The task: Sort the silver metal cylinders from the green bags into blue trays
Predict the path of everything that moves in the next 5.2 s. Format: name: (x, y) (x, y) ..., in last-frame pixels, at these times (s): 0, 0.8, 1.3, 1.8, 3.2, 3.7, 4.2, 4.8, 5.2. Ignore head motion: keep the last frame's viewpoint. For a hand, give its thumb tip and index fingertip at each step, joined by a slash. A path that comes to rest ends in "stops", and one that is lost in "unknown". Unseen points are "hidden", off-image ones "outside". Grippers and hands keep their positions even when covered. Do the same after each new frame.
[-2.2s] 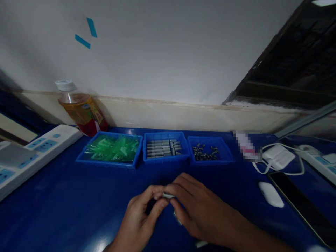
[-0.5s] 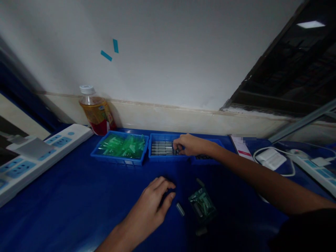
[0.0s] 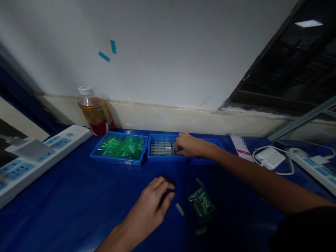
silver metal cylinder: (180, 209) (180, 209) (180, 209) (180, 209) (179, 203) (178, 203) (179, 195) (173, 191) (180, 191)
left hand: (172, 193)/(177, 193) (172, 192)/(176, 193) (172, 192)/(175, 193) (172, 193)/(176, 193) (176, 207)/(180, 204) (177, 207)/(179, 203) (177, 197)/(178, 199) (178, 196)/(176, 201) (179, 198)/(178, 195)

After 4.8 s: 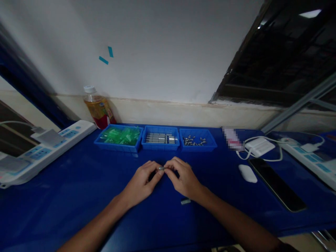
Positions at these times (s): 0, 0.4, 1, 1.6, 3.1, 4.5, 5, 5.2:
silver metal cylinder: (161, 169) (166, 168) (165, 172) (166, 166) (171, 162) (176, 163) (168, 149) (165, 144)
left hand: (164, 171)/(163, 177) (165, 173)/(165, 171) (162, 169)/(161, 177) (159, 140)/(166, 137) (168, 164)/(172, 163) (176, 164)/(182, 159) (157, 131)/(160, 130) (165, 149)/(172, 144)
right hand: (167, 169)/(164, 170) (171, 173)/(168, 167) (165, 176)/(163, 174) (168, 172)/(166, 169) (172, 168)/(172, 164) (181, 160)/(179, 170) (185, 167)/(182, 158) (189, 172)/(184, 161)

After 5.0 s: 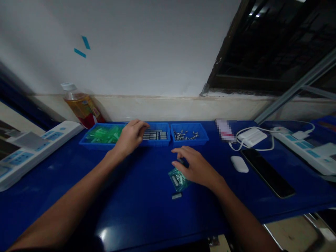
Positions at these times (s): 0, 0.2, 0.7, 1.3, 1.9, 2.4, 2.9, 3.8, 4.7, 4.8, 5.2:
silver metal cylinder: (158, 146) (156, 141) (150, 131) (150, 131) (150, 131) (150, 131) (150, 131) hidden hidden hidden hidden
silver metal cylinder: (175, 181) (175, 181) (174, 177) (165, 163) (165, 161) (167, 160) (164, 160) (160, 138) hidden hidden hidden
silver metal cylinder: (177, 196) (177, 196) (177, 196) (177, 196) (177, 196) (177, 196) (177, 196) (177, 196) (159, 156) (161, 153) (160, 152)
left hand: (145, 127)/(149, 127) (154, 145)/(161, 140) (171, 179)/(176, 179) (162, 160)/(164, 160) (163, 161)/(165, 165) (163, 164)/(165, 159) (163, 162)/(163, 163) (172, 178)/(169, 177) (155, 158)/(155, 153) (153, 167)/(154, 163) unknown
right hand: (174, 162)/(171, 154) (179, 168)/(174, 156) (178, 157)/(177, 155) (168, 164)/(168, 165) (169, 164)/(165, 161) (171, 159)/(168, 162) (168, 163)/(165, 162) (162, 140)/(162, 141) (158, 159)/(155, 157) (161, 156)/(157, 154) (160, 156)/(157, 155)

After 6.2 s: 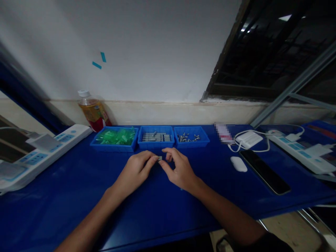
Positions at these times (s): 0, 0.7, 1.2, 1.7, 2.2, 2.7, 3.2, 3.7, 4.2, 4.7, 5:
silver metal cylinder: (184, 161) (184, 161) (172, 161) (160, 162) (162, 156) (161, 159) (154, 131) hidden hidden hidden hidden
left hand: (159, 158)/(159, 164) (194, 195)/(197, 179) (174, 167)/(184, 164) (160, 159)/(159, 149) (160, 161)/(163, 156) (158, 156)/(159, 166) (165, 168)/(165, 175) (164, 172)/(166, 176) (165, 173)/(168, 176) (176, 175)/(175, 168) (179, 175)/(178, 171)
right hand: (162, 161)/(161, 156) (158, 133)/(160, 131) (182, 142)/(178, 144) (164, 163)/(159, 158) (165, 157)/(164, 155) (164, 160)/(160, 158) (157, 131)/(155, 132) (149, 129)/(149, 130) (189, 146)/(188, 147) (185, 144)/(187, 144) (191, 158)/(191, 152)

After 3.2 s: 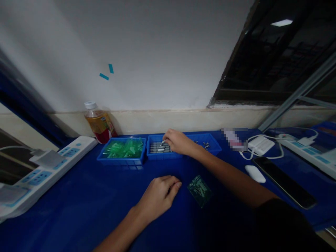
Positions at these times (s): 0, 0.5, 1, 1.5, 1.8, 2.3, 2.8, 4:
small green plastic bag: (200, 191) (200, 191) (200, 191) (200, 191) (202, 196) (182, 160) (180, 168) (139, 146)
left hand: (179, 183)/(179, 191) (179, 188)/(180, 192) (180, 189)/(182, 191) (192, 191)/(188, 182) (194, 190)/(192, 185) (174, 170)/(176, 168) (169, 175)/(174, 171) (140, 139)/(136, 136)
right hand: (166, 140)/(164, 142) (158, 140)/(158, 141) (202, 157)/(201, 158) (197, 155)/(197, 154) (205, 171)/(205, 163) (181, 159)/(177, 159) (179, 171)/(174, 175) (179, 180)/(169, 168)

